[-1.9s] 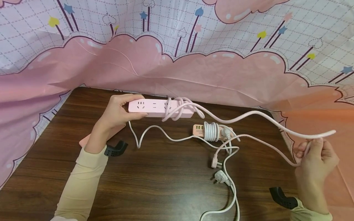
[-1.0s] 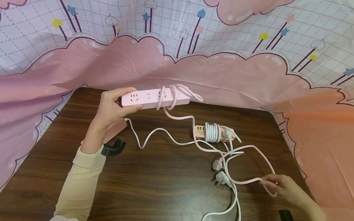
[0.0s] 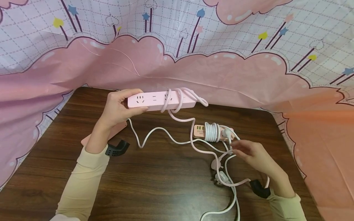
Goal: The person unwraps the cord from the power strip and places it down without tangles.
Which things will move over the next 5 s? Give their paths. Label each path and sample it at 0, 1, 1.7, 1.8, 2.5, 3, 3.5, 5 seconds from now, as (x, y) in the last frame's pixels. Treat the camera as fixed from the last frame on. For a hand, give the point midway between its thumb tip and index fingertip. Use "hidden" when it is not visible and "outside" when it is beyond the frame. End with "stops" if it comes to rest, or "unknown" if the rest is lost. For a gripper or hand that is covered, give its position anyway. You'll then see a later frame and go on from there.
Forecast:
pink power strip with pink cord: (161, 100) (170, 113) (160, 102) (156, 103) (130, 103) (109, 102) (99, 109) (110, 119)
left hand: (147, 102) (152, 111) (144, 103) (142, 104) (122, 107) (99, 106) (88, 112) (95, 124)
right hand: (232, 149) (214, 109) (220, 137) (223, 129) (267, 131) (270, 155) (266, 164) (230, 171)

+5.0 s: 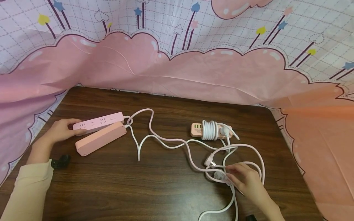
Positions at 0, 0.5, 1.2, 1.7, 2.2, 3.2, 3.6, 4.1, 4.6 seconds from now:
pink power strip with pink cord: (99, 123) (109, 125) stops
peach USB power strip with white cord: (211, 130) (211, 130) (211, 130) (211, 130) (211, 130) (210, 130) (207, 129) (196, 118) (189, 113)
left hand: (88, 126) (120, 108) (159, 110) (182, 115) (198, 120) (202, 130) (199, 129) (188, 120) (181, 115)
right hand: (229, 171) (233, 142) (230, 130) (227, 128) (227, 128) (228, 127) (228, 124) (218, 117) (212, 114)

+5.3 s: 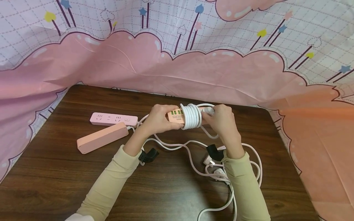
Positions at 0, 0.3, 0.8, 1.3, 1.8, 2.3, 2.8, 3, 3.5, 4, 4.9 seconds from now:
peach USB power strip with white cord: (191, 117) (192, 117) (193, 119) (194, 121) (194, 123) (195, 124) (192, 116) (186, 109) (186, 110) (188, 115) (184, 113)
left hand: (184, 118) (184, 118) (185, 120) (186, 122) (187, 124) (187, 125) (183, 117) (177, 112) (176, 111) (177, 116) (176, 115)
right hand: (212, 116) (212, 118) (212, 118) (212, 122) (212, 122) (212, 123) (222, 120) (221, 131) (205, 145) (214, 124) (219, 120)

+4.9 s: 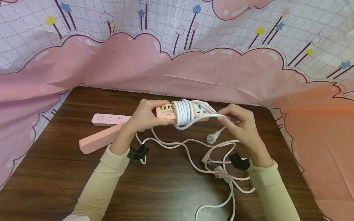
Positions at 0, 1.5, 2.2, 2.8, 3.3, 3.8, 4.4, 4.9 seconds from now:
peach USB power strip with white cord: (184, 112) (175, 101) (179, 105) (181, 108) (178, 108) (177, 106) (177, 113) (172, 102)
left hand: (175, 115) (164, 103) (168, 106) (170, 110) (167, 110) (166, 108) (165, 112) (161, 104)
right hand: (218, 118) (231, 152) (229, 140) (202, 126) (229, 114) (219, 126) (251, 102) (246, 138)

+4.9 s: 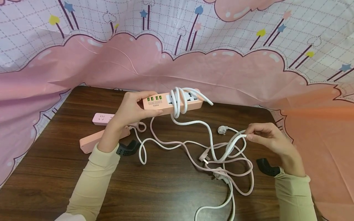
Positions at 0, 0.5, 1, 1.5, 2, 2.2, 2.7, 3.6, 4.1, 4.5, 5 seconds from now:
peach USB power strip with white cord: (174, 102) (172, 101) (175, 102) (178, 104) (178, 109) (176, 107) (176, 107) (171, 106) (167, 100) stops
left hand: (163, 104) (161, 103) (164, 104) (166, 106) (166, 110) (166, 109) (165, 109) (161, 108) (156, 102) stops
right hand: (247, 139) (233, 157) (226, 156) (198, 133) (223, 112) (225, 124) (217, 127) (267, 118) (247, 159) (243, 169) (237, 169)

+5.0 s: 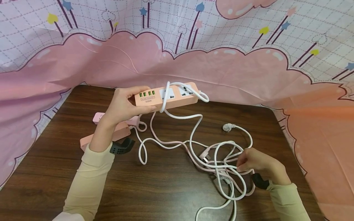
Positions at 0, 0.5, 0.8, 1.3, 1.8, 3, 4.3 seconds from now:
peach USB power strip with white cord: (167, 97) (172, 100) (172, 101) (173, 111) (161, 98) (102, 101) (99, 105)
left hand: (156, 100) (161, 103) (161, 104) (161, 111) (152, 101) (96, 103) (93, 106)
right hand: (239, 169) (219, 134) (201, 123) (225, 102) (232, 145) (261, 124) (236, 135)

